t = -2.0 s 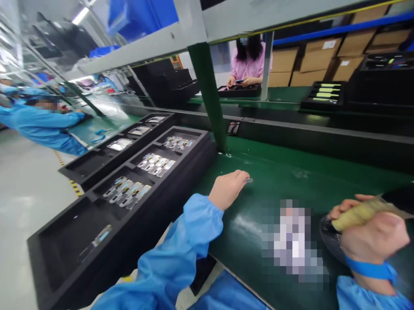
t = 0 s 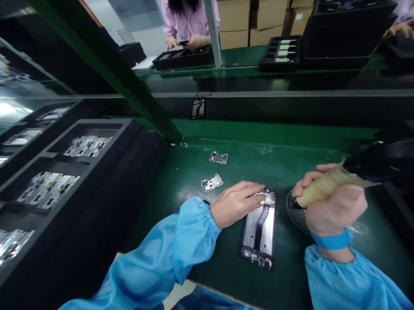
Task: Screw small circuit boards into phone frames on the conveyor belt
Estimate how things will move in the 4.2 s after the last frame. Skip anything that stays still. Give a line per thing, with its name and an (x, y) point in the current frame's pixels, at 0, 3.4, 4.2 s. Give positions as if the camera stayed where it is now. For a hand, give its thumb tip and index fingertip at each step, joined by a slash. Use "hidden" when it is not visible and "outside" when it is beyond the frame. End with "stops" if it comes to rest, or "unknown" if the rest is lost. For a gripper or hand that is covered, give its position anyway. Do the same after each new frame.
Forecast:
electric screwdriver with tape-wrapped grip: (340, 179) (298, 197) (358, 193)
small silver circuit board: (266, 199) (268, 214) (268, 214)
left hand: (263, 205)/(266, 198) (255, 198)/(260, 196) (250, 196)/(259, 196)
right hand: (357, 185)/(320, 172) (311, 200)/(284, 182) (389, 208)/(327, 180)

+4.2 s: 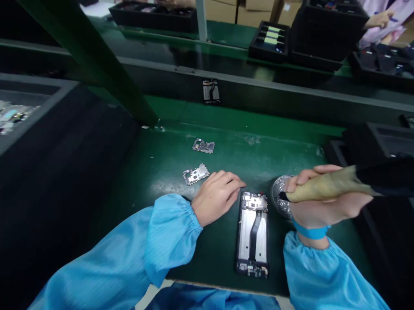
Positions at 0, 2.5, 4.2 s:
left hand: (238, 187)/(245, 186) (264, 280)/(263, 250) (218, 194)/(218, 182)

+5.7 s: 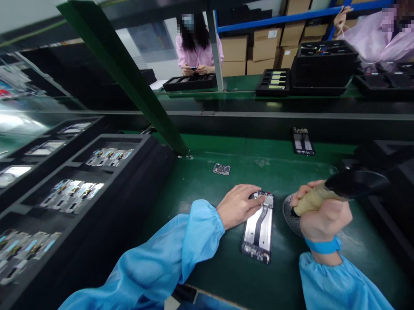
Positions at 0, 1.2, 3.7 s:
electric screwdriver with tape-wrapped grip: (325, 192) (307, 204) (296, 204)
small silver circuit board: (264, 200) (270, 223) (266, 211)
left hand: (261, 207)/(264, 199) (267, 229)/(271, 222) (254, 210)/(265, 205)
right hand: (339, 198)/(311, 186) (320, 214)/(293, 195) (303, 203)/(278, 196)

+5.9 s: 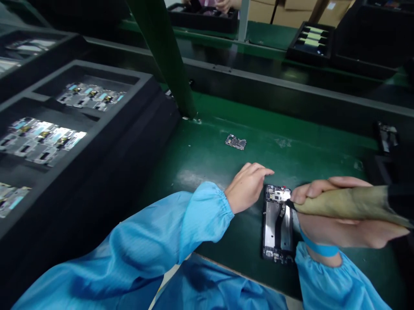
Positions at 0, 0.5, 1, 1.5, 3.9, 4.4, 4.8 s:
electric screwdriver with tape-wrapped grip: hidden hidden (333, 198) outside hidden hidden (374, 198)
phone frame with black ribbon cable: hidden hidden hidden hidden outside (81, 61) (262, 185)
left hand: (261, 177)/(274, 174) (258, 181)/(275, 175) (260, 181)/(275, 176) (287, 262)/(290, 239) outside (72, 105)/(75, 41) (268, 192)/(256, 169)

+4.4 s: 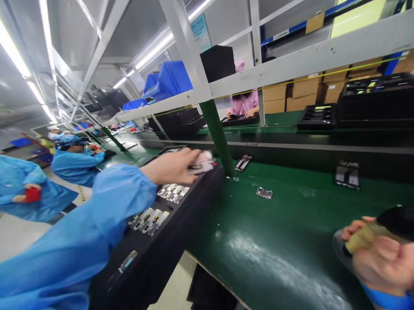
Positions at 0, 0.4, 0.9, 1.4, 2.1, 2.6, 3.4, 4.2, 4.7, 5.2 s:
electric screwdriver with tape-wrapped grip: hidden (385, 234) (384, 233) (384, 231) (385, 230) (384, 231) (386, 231) (383, 229) (389, 236) (372, 232)
phone frame with black ribbon cable: (201, 163) (289, 227) (298, 250) stops
small silver circuit board: (264, 193) (264, 193) (269, 193) (289, 226) (296, 228) (293, 226) (300, 225) (298, 224) (317, 251) (316, 250)
left hand: (193, 176)/(199, 156) (300, 238)/(286, 215) (269, 198)/(273, 194) (293, 233)/(293, 222) (298, 239)/(307, 224) (290, 231)/(295, 223) (298, 232)/(299, 227) (297, 235)/(302, 230) (319, 264)/(325, 260) (320, 265)/(327, 260)

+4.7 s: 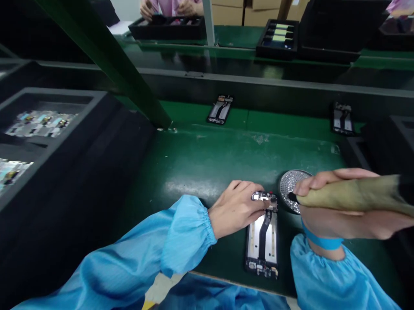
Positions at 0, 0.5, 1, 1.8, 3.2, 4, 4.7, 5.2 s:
electric screwdriver with tape-wrapped grip: (362, 194) (333, 184) (346, 181) (305, 189) hidden (312, 193) (304, 181) (381, 186)
phone frame with black ribbon cable: (262, 234) (262, 234) (262, 234) (262, 234) (262, 234) (262, 234) (267, 237) (236, 118)
small silver circuit board: (265, 201) (265, 201) (265, 202) (262, 202) (262, 202) (262, 202) (263, 205) (236, 106)
left hand: (265, 211)/(269, 204) (265, 212)/(272, 204) (261, 211)/(268, 203) (253, 210)/(256, 205) (252, 209)/(255, 204) (254, 209)/(255, 204) (273, 273)/(268, 247) (241, 134)/(247, 125)
right hand: (396, 209)/(339, 171) (361, 201)/(311, 172) (385, 194)/(327, 170) (337, 198)/(291, 173) unknown

